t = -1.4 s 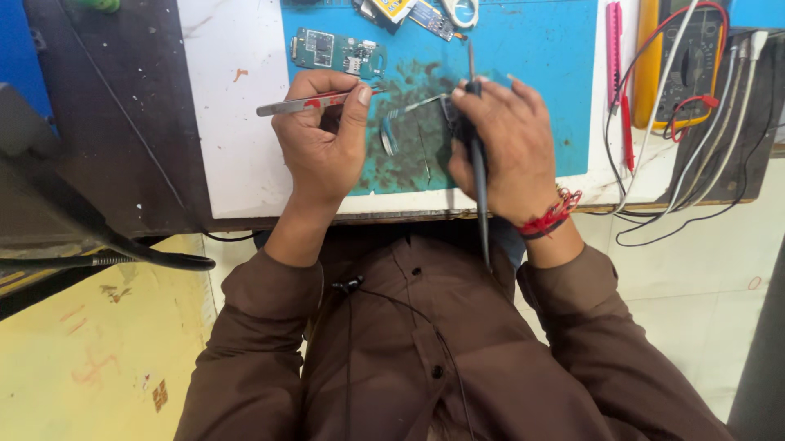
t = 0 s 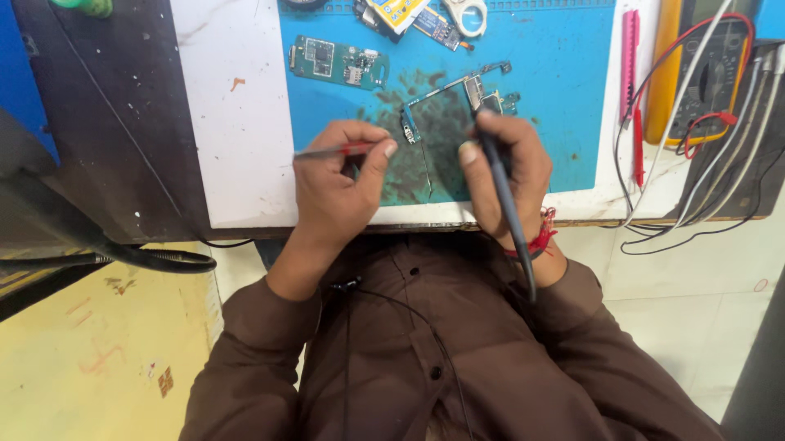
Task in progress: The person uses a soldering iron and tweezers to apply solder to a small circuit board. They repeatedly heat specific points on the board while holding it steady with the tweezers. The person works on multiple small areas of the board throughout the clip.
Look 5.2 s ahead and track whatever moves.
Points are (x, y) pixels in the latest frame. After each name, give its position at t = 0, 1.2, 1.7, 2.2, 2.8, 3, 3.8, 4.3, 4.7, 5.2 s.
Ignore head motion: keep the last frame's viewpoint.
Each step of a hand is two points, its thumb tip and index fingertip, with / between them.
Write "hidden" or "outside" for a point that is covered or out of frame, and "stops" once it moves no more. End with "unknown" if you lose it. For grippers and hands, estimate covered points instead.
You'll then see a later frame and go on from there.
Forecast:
red-handled metal tweezers: (343, 151) (358, 155) stops
gray soldering iron: (500, 184) (474, 206) stops
right hand: (469, 146)/(486, 117) (433, 178)/(446, 167) stops

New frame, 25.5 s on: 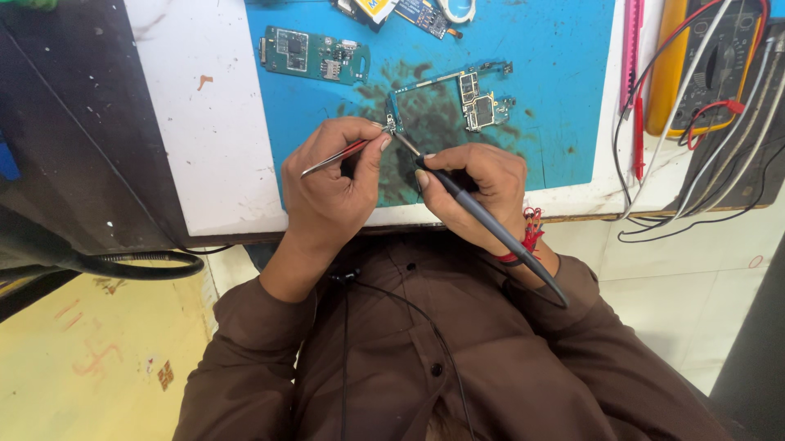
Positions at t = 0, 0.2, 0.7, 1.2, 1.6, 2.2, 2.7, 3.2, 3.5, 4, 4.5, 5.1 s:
gray soldering iron: (466, 200) (464, 200) (464, 200) (466, 200) (467, 199) (467, 200) (466, 200) (464, 200) (463, 202) (466, 203) (476, 199) (452, 158)
right hand: (421, 173)/(433, 160) (421, 174)/(431, 160) (421, 174)/(431, 160) (422, 173)/(432, 159) (424, 171)/(436, 159) (423, 173)/(435, 161) (421, 173)/(432, 159) (422, 173)/(433, 160) (420, 176)/(431, 163) (422, 175)/(435, 164) (432, 168)/(440, 149) (436, 145)/(439, 79)

